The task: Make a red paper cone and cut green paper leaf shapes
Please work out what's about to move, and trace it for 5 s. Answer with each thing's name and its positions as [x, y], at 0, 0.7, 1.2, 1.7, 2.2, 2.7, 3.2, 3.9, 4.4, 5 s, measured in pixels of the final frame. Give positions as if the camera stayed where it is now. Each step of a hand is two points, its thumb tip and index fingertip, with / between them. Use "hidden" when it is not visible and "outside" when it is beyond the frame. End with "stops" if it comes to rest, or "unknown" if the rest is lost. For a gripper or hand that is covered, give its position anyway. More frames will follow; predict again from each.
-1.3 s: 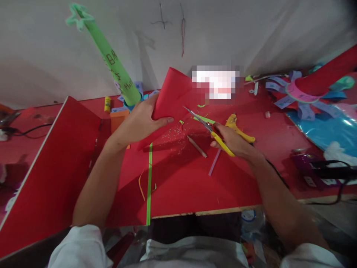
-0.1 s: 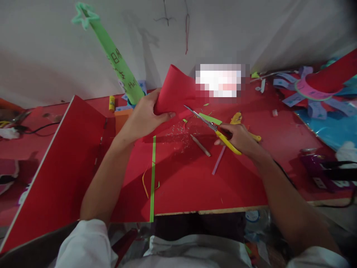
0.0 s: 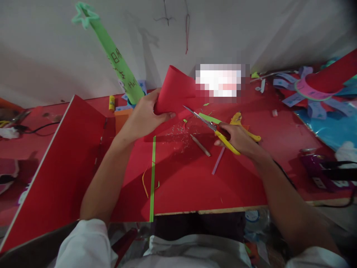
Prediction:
red paper cone: [168, 100] [171, 101] [174, 104] [177, 107] [178, 110] [180, 114] [180, 116] [180, 120] [185, 129] [185, 130]
yellow-handled scissors: [214, 129] [214, 129] [213, 131] [214, 133] [211, 133] [209, 132] [209, 132] [209, 131] [206, 128] [213, 125]
left hand: [173, 114]/[174, 95] [177, 118]/[179, 97] [179, 121]/[182, 92] [184, 123]/[186, 93] [184, 125]/[188, 97] [187, 128]/[190, 95] [187, 128]/[188, 92] [184, 127]/[187, 95] [189, 133]/[194, 105] [186, 131]/[188, 103]
right hand: [208, 140]/[223, 137] [207, 139]/[224, 137] [208, 138]/[222, 136] [207, 138]/[220, 136] [205, 139]/[216, 135] [206, 140]/[215, 135] [206, 138]/[216, 135] [202, 139]/[218, 140] [197, 141]/[207, 138] [202, 133]/[209, 132]

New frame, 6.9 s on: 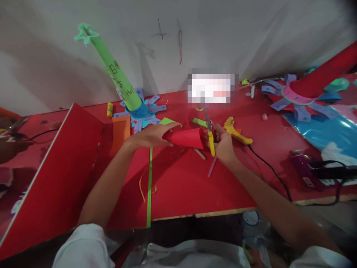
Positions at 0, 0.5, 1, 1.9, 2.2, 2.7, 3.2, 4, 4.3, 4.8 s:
red paper cone: [181, 138] [182, 139] [181, 141] [184, 139] [187, 135] [189, 131] [188, 130] [192, 130] [190, 130] [177, 114]
yellow-handled scissors: [209, 129] [210, 129] [210, 129] [212, 127] [211, 127] [217, 126] stops
right hand: [199, 138]/[208, 135] [200, 138]/[208, 134] [199, 138]/[207, 134] [198, 138]/[209, 135] [197, 139]/[207, 136] [202, 135]/[209, 134] [204, 135]/[207, 138] [208, 131]/[210, 137] [204, 134]/[209, 137] [207, 133]/[216, 135]

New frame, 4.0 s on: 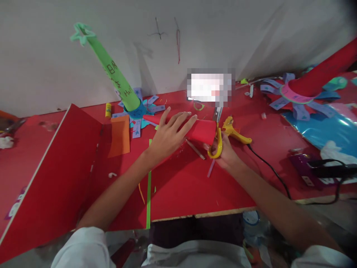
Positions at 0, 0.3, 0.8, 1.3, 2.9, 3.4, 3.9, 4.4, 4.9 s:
red paper cone: [191, 130] [189, 130] [176, 114] [175, 115] [162, 119] [162, 129] [159, 131] [160, 134] [160, 139]
yellow-handled scissors: [218, 127] [216, 125] [215, 125] [214, 127] [203, 131] [199, 136] stops
left hand: [185, 133]/[197, 118] [181, 131]/[193, 117] [183, 124]/[174, 104] [184, 127]/[176, 103] [176, 126]/[170, 104] [174, 137]/[175, 121] [170, 136]/[172, 129] [171, 140]/[171, 134] [171, 146]/[171, 142]
right hand: [208, 131]/[209, 137] [203, 134]/[208, 137] [206, 133]/[215, 134] [208, 134]/[208, 135] [196, 144]/[202, 141] [193, 147]/[207, 143] [193, 148]/[210, 146] [195, 148]/[205, 143] [196, 147]/[211, 145]

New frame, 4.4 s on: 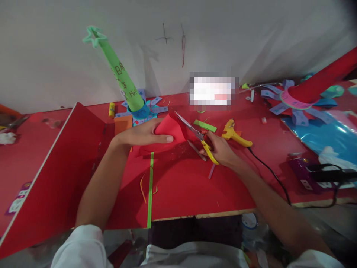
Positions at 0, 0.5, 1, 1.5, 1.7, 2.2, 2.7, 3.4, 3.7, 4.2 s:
red paper cone: [165, 134] [165, 139] [163, 143] [162, 153] [162, 153] [160, 152] [159, 153] [164, 149] [170, 126] [175, 115]
left hand: [176, 140]/[174, 135] [175, 146]/[174, 142] [172, 151]/[175, 143] [170, 163]/[168, 156] [169, 161]/[171, 154] [166, 160]/[169, 154] [164, 160]/[171, 156] [164, 151]/[177, 147] [158, 104]/[176, 102] [184, 122]/[169, 94]

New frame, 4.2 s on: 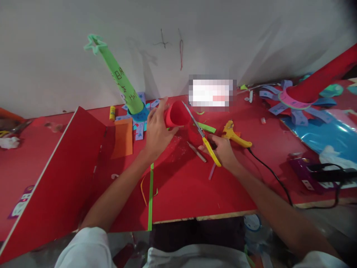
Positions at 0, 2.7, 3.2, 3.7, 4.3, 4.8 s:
red paper cone: [174, 117] [176, 124] [172, 125] [169, 124] [165, 118] [170, 130]
left hand: [183, 124]/[167, 97] [184, 136]/[179, 108] [181, 135]/[174, 105] [182, 135]/[172, 105] [179, 129]/[168, 101] [182, 143]/[178, 112]

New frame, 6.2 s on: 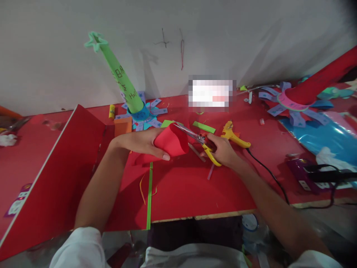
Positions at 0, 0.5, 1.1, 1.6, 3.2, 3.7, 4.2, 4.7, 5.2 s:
red paper cone: [166, 143] [168, 133] [179, 120] [174, 121] [166, 119] [158, 109] [173, 118] [177, 122] [176, 121]
yellow-handled scissors: [201, 140] [203, 137] [204, 132] [204, 133] [209, 130] [211, 129] [211, 128] [207, 132] [206, 133]
left hand: [172, 159]/[179, 144] [172, 145]/[180, 114] [187, 129]/[176, 105] [177, 131]/[177, 110] [179, 123]/[172, 106] [174, 114]/[162, 98] [185, 129]/[174, 101] [185, 132]/[181, 106] [185, 132]/[178, 107]
right hand: [197, 152]/[209, 146] [197, 146]/[213, 145] [199, 141]/[214, 144] [199, 142]/[209, 139] [201, 139]/[211, 139] [203, 137]/[212, 139] [201, 140]/[206, 136] [200, 141]/[212, 140] [199, 141]/[216, 144]

